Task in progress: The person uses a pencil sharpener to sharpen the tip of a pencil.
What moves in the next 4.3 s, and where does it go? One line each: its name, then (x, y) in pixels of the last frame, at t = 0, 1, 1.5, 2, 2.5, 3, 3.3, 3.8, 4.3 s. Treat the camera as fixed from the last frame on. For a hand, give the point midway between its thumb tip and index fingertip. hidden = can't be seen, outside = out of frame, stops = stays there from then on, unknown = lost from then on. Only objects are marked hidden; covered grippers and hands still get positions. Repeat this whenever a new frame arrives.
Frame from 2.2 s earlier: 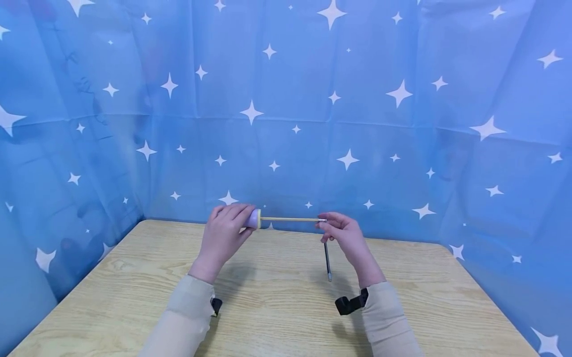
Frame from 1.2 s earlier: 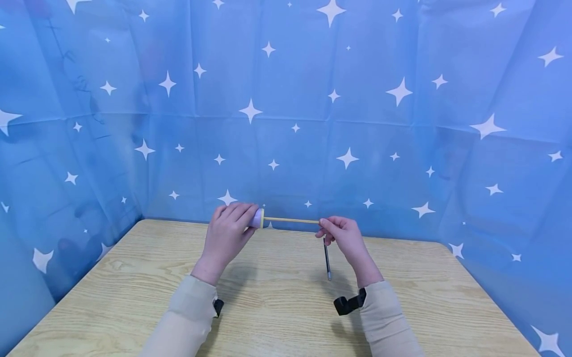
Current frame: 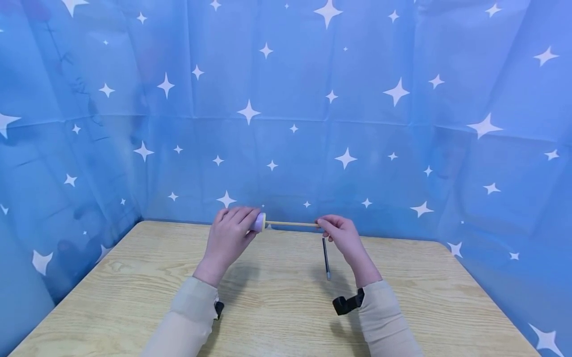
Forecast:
purple and yellow pencil sharpener: (256, 222) (260, 223) (260, 224) (258, 223) (247, 216) (247, 217) (243, 216) (237, 216) (238, 218)
yellow pencil: (297, 224) (299, 225) (298, 225) (298, 227) (301, 220) (300, 220) (302, 218) (301, 218) (311, 220)
left hand: (265, 221) (267, 223) (267, 223) (264, 223) (256, 217) (258, 219) (256, 217) (249, 215) (250, 218)
right hand: (324, 221) (311, 228) (311, 229) (313, 229) (323, 227) (321, 229) (322, 229) (320, 231) (327, 235)

